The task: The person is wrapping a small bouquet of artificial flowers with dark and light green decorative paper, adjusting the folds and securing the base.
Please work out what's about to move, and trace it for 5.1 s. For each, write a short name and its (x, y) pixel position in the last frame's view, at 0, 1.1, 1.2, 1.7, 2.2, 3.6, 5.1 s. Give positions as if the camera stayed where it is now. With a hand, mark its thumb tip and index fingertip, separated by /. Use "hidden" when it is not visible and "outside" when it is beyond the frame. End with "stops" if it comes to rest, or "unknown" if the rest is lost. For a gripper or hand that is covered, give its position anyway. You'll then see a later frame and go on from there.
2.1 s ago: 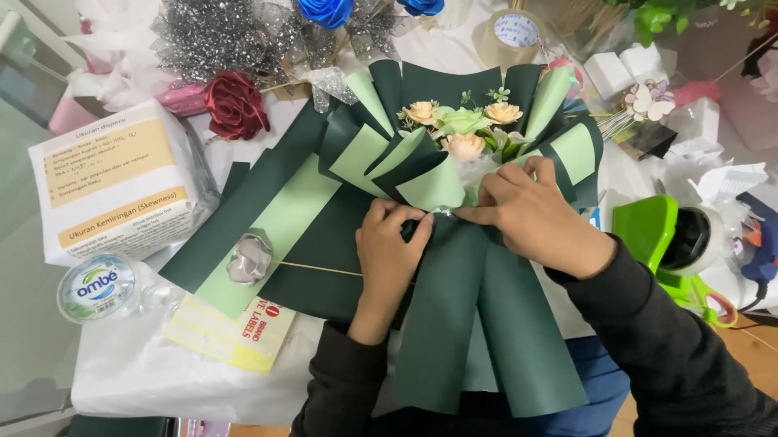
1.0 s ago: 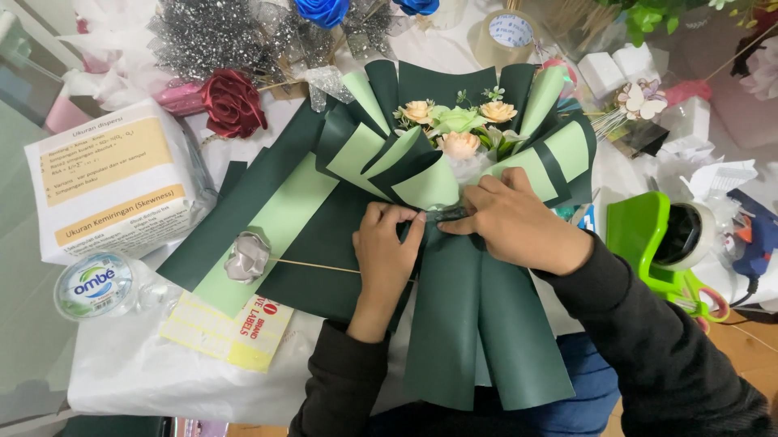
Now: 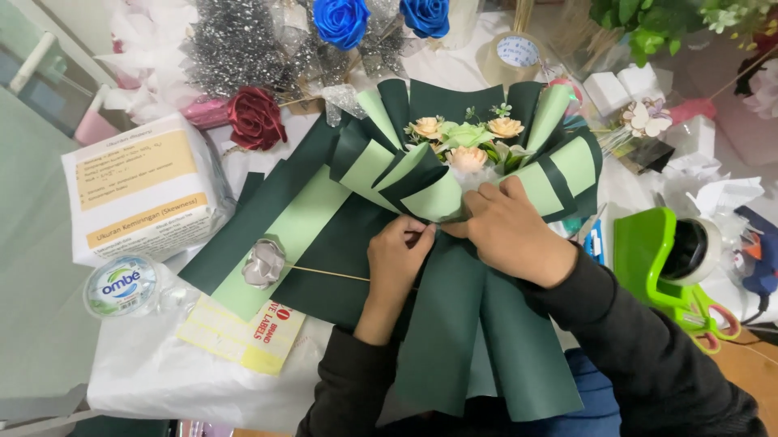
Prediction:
flower bouquet wrapped in green paper: (462, 210) (465, 209) (466, 208) (458, 204) (481, 217) (505, 218) (489, 231)
left hand: (433, 228)/(423, 233) (431, 223)/(422, 223) (431, 222)/(421, 223) (423, 225)/(416, 225) (422, 224)/(421, 227) (444, 250)/(437, 227) (399, 379)/(384, 350)
right hand: (477, 224)/(458, 234) (479, 222)/(453, 230) (479, 222)/(453, 230) (462, 225)/(454, 234) (480, 336)/(472, 286) (447, 383)/(443, 320) (622, 379)/(603, 356)

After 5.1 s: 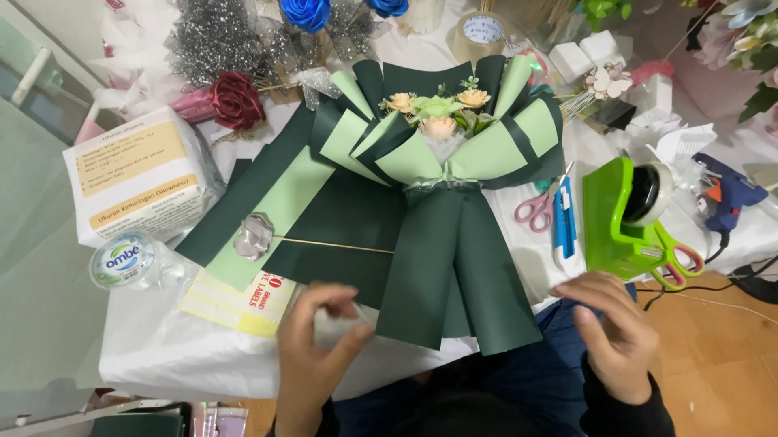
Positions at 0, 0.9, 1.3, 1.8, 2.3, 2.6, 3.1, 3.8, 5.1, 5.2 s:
flower bouquet wrapped in green paper: (444, 180) (439, 176) (433, 172) (439, 185) (441, 185) (443, 187) (443, 187) (443, 187) (460, 156) (463, 156)
left hand: (372, 315)/(358, 294) (403, 200)/(410, 192) (411, 261)/(413, 217) (466, 319)/(454, 242) (458, 368)/(443, 303) (413, 384)/(387, 346) (449, 366)/(350, 318) (441, 377)/(435, 359) (218, 249)/(199, 226) (205, 251)/(204, 225)
right hand: (572, 302)/(556, 286) (490, 218)/(487, 177) (555, 260)/(539, 268) (513, 289)/(522, 310) (521, 314)/(536, 332) (565, 300)/(545, 325) (617, 309)/(612, 309) (606, 333)/(596, 347) (537, 273)/(596, 256) (543, 266)/(608, 257)

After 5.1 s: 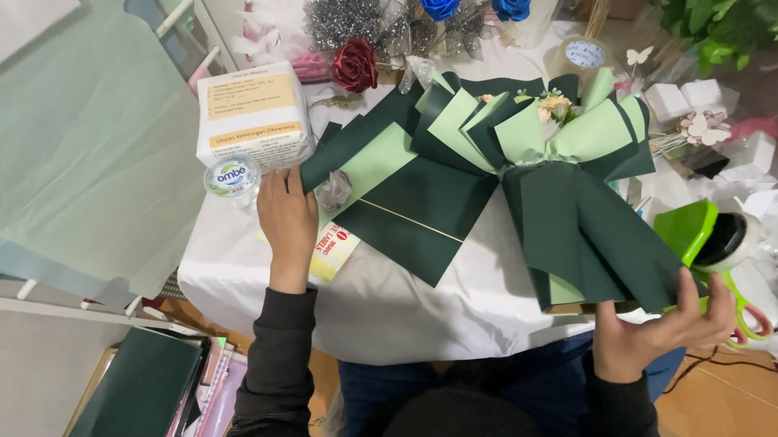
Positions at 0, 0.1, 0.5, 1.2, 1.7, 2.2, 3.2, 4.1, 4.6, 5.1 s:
light green wrapping sheet: (360, 169) (356, 165) (279, 149) (293, 241) (300, 220) (300, 209) (331, 207) (387, 224) (664, 218) (667, 242)
folded dark and light green sheet: (340, 146) (331, 143) (243, 133) hidden hidden hidden hidden (340, 201) (422, 182) (422, 182)
silver ribbon rose on a stick: (333, 191) (344, 193) (353, 193) stops
left hand: (302, 193)/(295, 167) (294, 190)/(300, 167) (192, 186)/(196, 166) (224, 295)/(222, 290) (251, 292)/(252, 294) (253, 291)/(274, 270) (284, 287)/(290, 270) (371, 284)/(339, 253) (444, 291)/(426, 243) (493, 268)/(486, 228)
right hand: (609, 279)/(679, 274) (616, 274)/(693, 275) (588, 336)/(671, 333) (414, 207)/(421, 183) (403, 190)/(408, 174) (395, 190)/(407, 172) (422, 185)/(410, 166) (440, 281)/(421, 252) (746, 320)/(760, 307) outside

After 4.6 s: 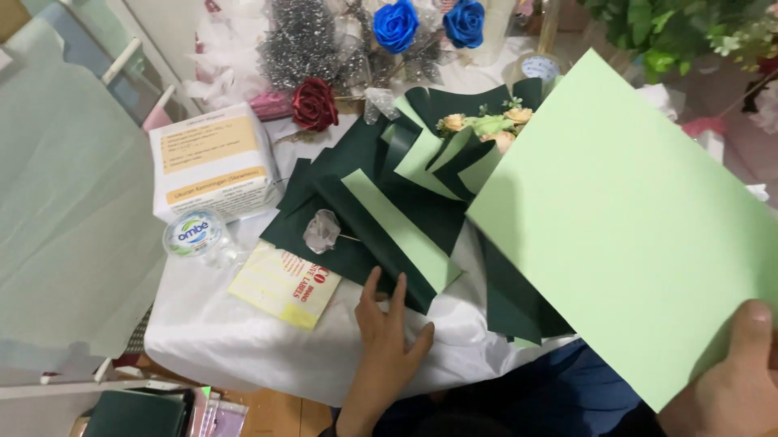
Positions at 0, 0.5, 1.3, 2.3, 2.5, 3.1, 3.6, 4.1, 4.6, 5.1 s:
light green wrapping sheet: (632, 225) (644, 247) (684, 208) (586, 289) (582, 294) (599, 246) (580, 260) (610, 243) (644, 275) (685, 220)
left hand: (428, 324)/(404, 276) (473, 303)/(461, 260) (493, 237)/(452, 180) (510, 308)/(498, 244) (505, 306)/(495, 256) (568, 162)/(566, 141) (562, 179)/(571, 147) (593, 150)/(589, 133) (656, 208)/(644, 174) (659, 242)/(653, 212)
right hand: (723, 327)/(733, 312) (771, 319)/outside outside (655, 355)/(683, 283) (656, 350)/(668, 303) (653, 317)/(661, 297) (609, 335)/(613, 321) (668, 324)/(670, 358) (640, 280)/(649, 232) (640, 264)/(659, 239)

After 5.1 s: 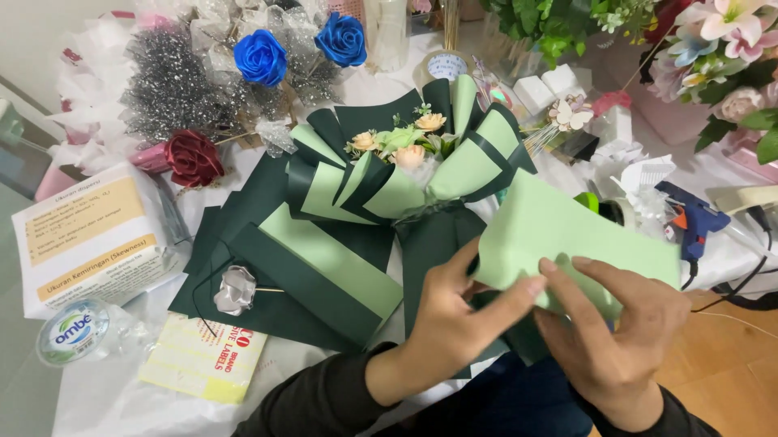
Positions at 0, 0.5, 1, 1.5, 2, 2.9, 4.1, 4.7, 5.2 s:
light green wrapping sheet: (569, 249) (540, 261) (522, 271) (511, 265) (527, 257) (531, 302) (600, 412) (583, 417) (558, 408)
left hand: (537, 290)/(536, 245) (486, 202)/(459, 152) (484, 237)/(471, 199) (493, 261)/(465, 209) (484, 262)/(435, 198) (503, 289)/(499, 284) (554, 382)/(560, 373) (546, 375)/(543, 368) (528, 362)/(525, 358)
right hand: (539, 295)/(552, 266) (560, 297)/(550, 289) (535, 288)/(523, 273) (521, 283)/(514, 278) (551, 309)/(552, 294) (578, 361)/(571, 329) (587, 382)/(595, 371) (559, 376)/(562, 376) (558, 381)/(549, 366)

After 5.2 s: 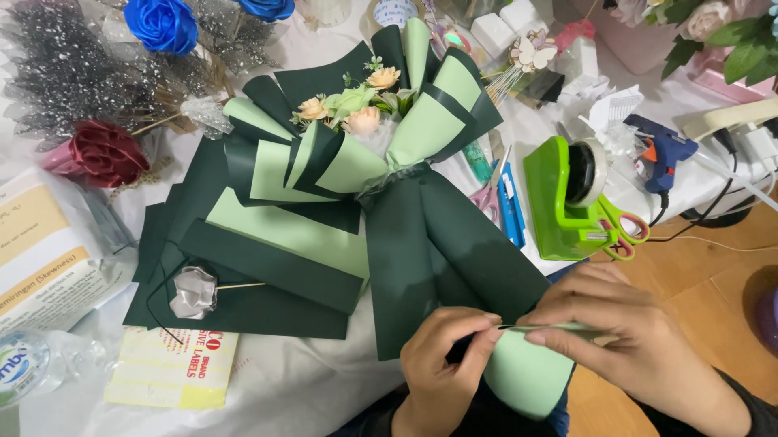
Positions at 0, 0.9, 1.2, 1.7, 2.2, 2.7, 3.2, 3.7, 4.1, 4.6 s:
light green wrapping sheet: (531, 368) (570, 378) (586, 382) (542, 355) (572, 373) (578, 388) (548, 376) (535, 412) (548, 423) (515, 264)
left hand: (499, 325)/(495, 322) (514, 347)/(510, 339) (521, 353)/(511, 346) (492, 315)/(488, 311) (493, 321)/(492, 318) (501, 330)/(497, 329) (499, 321)/(490, 328) (484, 353)/(476, 364) (492, 361)/(483, 371) (422, 175)/(416, 184)
right hand: (530, 340)/(520, 326) (517, 345)/(513, 330) (525, 350)/(519, 318) (505, 308)/(514, 299) (512, 329)/(511, 315) (503, 326)/(519, 322) (546, 341)/(551, 354) (533, 368)/(527, 358) (550, 373)/(538, 344) (601, 325)/(592, 302)

